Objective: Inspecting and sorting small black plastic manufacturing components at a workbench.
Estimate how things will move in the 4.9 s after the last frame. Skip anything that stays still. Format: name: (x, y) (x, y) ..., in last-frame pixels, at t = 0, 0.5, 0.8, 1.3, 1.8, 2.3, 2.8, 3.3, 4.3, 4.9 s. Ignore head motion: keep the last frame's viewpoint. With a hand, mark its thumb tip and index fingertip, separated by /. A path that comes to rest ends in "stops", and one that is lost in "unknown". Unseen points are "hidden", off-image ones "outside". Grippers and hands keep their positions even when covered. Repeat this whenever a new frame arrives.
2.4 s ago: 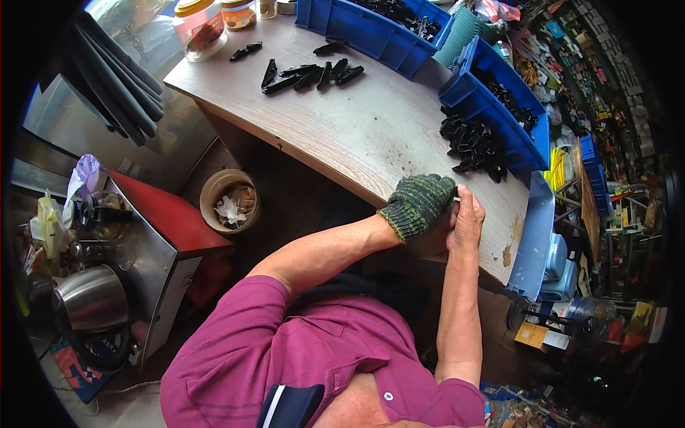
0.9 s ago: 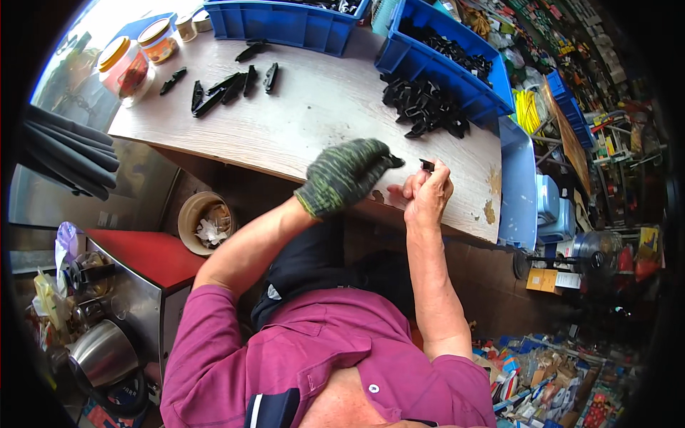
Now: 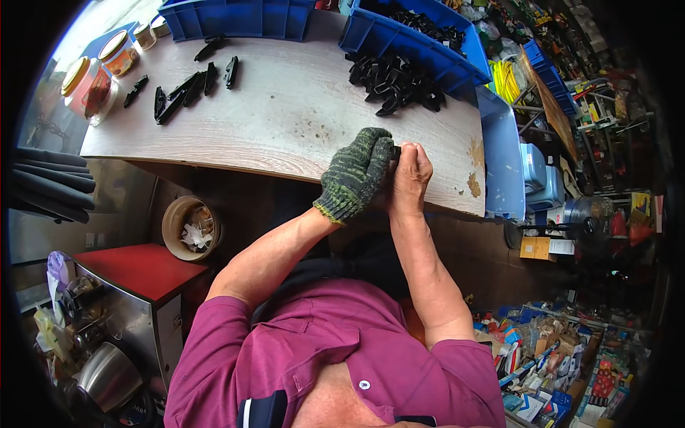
long black plastic piece: (394, 155) (483, 147) hidden hidden hidden hidden hidden hidden hidden hidden
long black plastic piece: (231, 72) (231, 72) (231, 72) (231, 72) (261, 73) (294, 76) (327, 81) (337, 85) hidden (486, 153)
long black plastic piece: (210, 78) (210, 78) (210, 78) (210, 78) (225, 79) (242, 80) (257, 77) (257, 77) (257, 77) (270, 72)
small black plastic clip: (397, 151) (478, 139) hidden hidden hidden hidden hidden hidden hidden hidden
small black plastic clip: hidden hidden (399, 125) (400, 135) (403, 137) (398, 136) (404, 139) (410, 140) (406, 151) (495, 159)
left hand: (384, 149)/(385, 139) (385, 112)/(392, 104) (393, 121)/(391, 108) (387, 144)/(399, 125) (237, 78)/(246, 57) (295, 86)/(306, 72) (313, 85)/(321, 76) (327, 93)/(326, 84) (401, 153)/(399, 133) (266, 84)/(265, 72)
right hand: (408, 141)/(402, 158) (476, 138)/(466, 146) (404, 120)/(402, 134) (396, 130)/(391, 140) (412, 128)/(398, 145) (409, 132)/(397, 147) (417, 132)/(402, 150) (421, 135)/(406, 153) (416, 145)/(411, 161) (509, 153)/(493, 158)

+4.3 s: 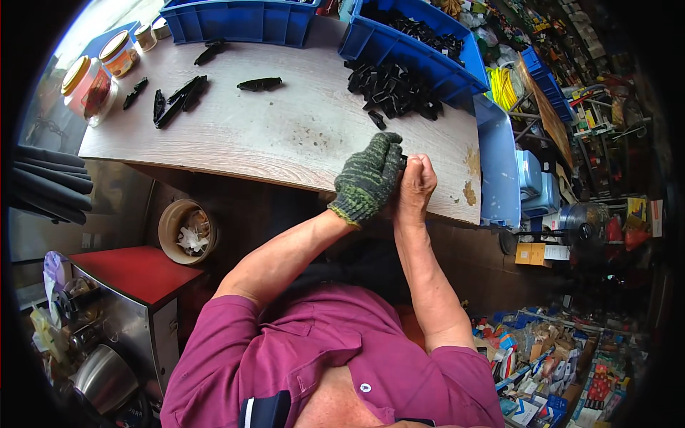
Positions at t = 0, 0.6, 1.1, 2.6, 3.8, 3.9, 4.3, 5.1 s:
long black plastic piece: (260, 83) (271, 78) (308, 103) (343, 130) (391, 150) (382, 153) stops
long black plastic piece: (195, 94) (195, 94) (195, 94) (195, 94) (195, 94) (195, 94) (195, 94) (255, 80)
long black plastic piece: (170, 111) (170, 111) (170, 111) (170, 111) (170, 111) (170, 111) (170, 111) (208, 100)
long black plastic piece: (183, 89) (183, 89) (183, 89) (183, 89) (183, 89) (183, 89) (183, 89) (234, 65)
small black plastic clip: (404, 160) (491, 168) hidden hidden hidden hidden hidden hidden
small black plastic clip: (377, 119) (377, 119) (378, 119) (384, 141) (386, 148) stops
left hand: (399, 162)/(398, 142) (268, 90)/(267, 77) (301, 109)/(304, 96) (341, 137)/(334, 128) (379, 166)/(379, 137) (365, 160)/(368, 130) (386, 159)/(382, 138) (247, 88)/(256, 71)
right hand: (414, 155)/(408, 170) (506, 162)/(490, 167) (386, 119)/(395, 122) (399, 134)/(387, 150) (403, 143)/(394, 156) (403, 143)/(393, 155) (406, 147)/(399, 161) (402, 138)/(392, 157)

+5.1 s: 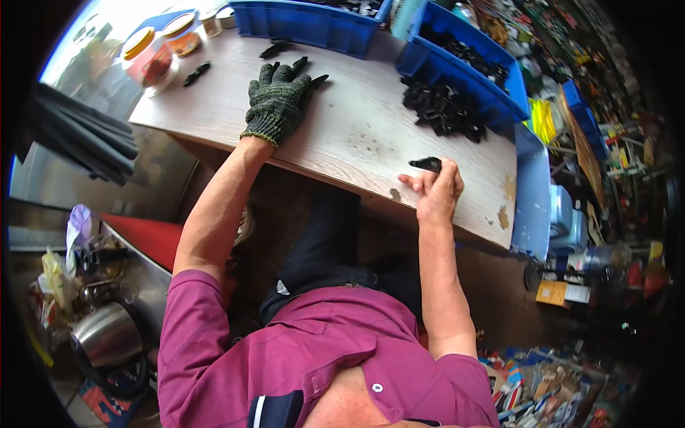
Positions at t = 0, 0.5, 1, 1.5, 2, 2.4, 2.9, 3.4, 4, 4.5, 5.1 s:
long black plastic piece: (425, 164) (504, 182) hidden hidden hidden hidden hidden hidden hidden hidden hidden
long black plastic piece: (317, 82) (367, 95) (371, 114) (375, 135) (377, 135) (368, 136) (376, 137) (431, 181) (431, 184) (431, 186) (417, 183)
long black plastic piece: (271, 93) (296, 91) (308, 93) stops
small black plastic clip: (436, 164) (509, 190) hidden hidden hidden hidden hidden hidden hidden hidden hidden
small black plastic clip: hidden hidden hidden (476, 141) (464, 150) (453, 159) (435, 174) (440, 175) (437, 180) (435, 184) (423, 182)
left hand: (308, 89)/(318, 74) (360, 99)/(359, 94) (372, 125)/(376, 112) (365, 141)/(364, 128) (369, 138)/(374, 121) (408, 178)/(413, 169) (365, 141)/(360, 125) (418, 179)/(420, 170) (438, 179)/(439, 165) (425, 178)/(428, 169) (405, 174)/(409, 170)
right hand: (447, 156)/(436, 173) (523, 184)/(512, 195) (483, 151)/(484, 157) (465, 136)/(474, 135) (461, 151)/(462, 157) (422, 172)/(420, 175) (446, 166)/(434, 175) (452, 170)/(439, 180) (455, 179)/(447, 187) (441, 174)/(434, 184) (438, 170)/(428, 186)

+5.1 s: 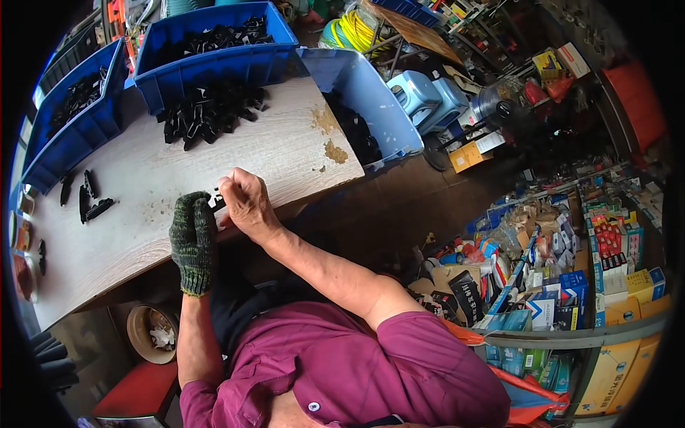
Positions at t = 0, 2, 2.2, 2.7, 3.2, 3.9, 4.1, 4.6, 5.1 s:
long black plastic piece: (100, 209) (143, 194) (141, 195) (138, 202) (138, 202) (188, 195) (218, 190) (237, 168) (253, 150)
small black plastic clip: hidden hidden hidden (218, 178) (211, 181) (222, 173) (222, 178) (244, 160) (262, 146)
left hand: (201, 206)/(204, 198) (139, 204)/(129, 195) (135, 205)/(121, 193) (211, 187)/(205, 167) (196, 178)/(197, 169) (188, 205)/(184, 195) (207, 203)/(203, 191) (220, 191)/(210, 175) (82, 205)/(76, 197)
right hand: (221, 178)/(230, 195) (247, 114)/(259, 113) (254, 114)/(264, 117) (217, 166)/(222, 179) (210, 174)/(213, 180) (227, 158)/(229, 179) (226, 162)/(230, 181) (231, 163)/(236, 181) (266, 131)/(266, 149)

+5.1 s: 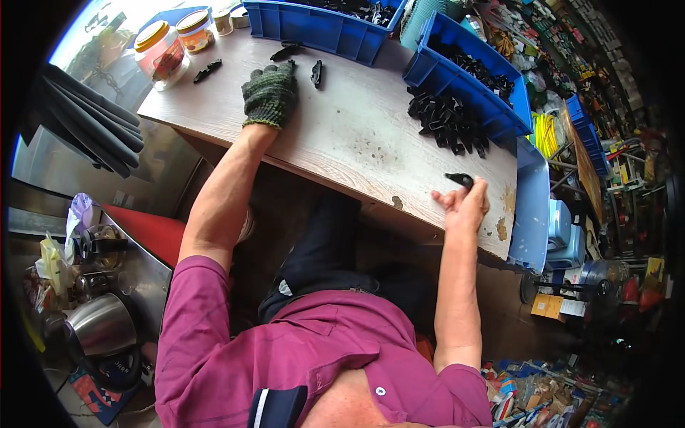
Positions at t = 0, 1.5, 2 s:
long black plastic piece: (289, 66) (363, 130) (363, 130)
left hand: (293, 77)/(291, 66) (380, 160)/(383, 144) (381, 165)/(386, 149)
right hand: (478, 175)/(467, 186) (457, 149)/(459, 149) (460, 152)/(470, 153)

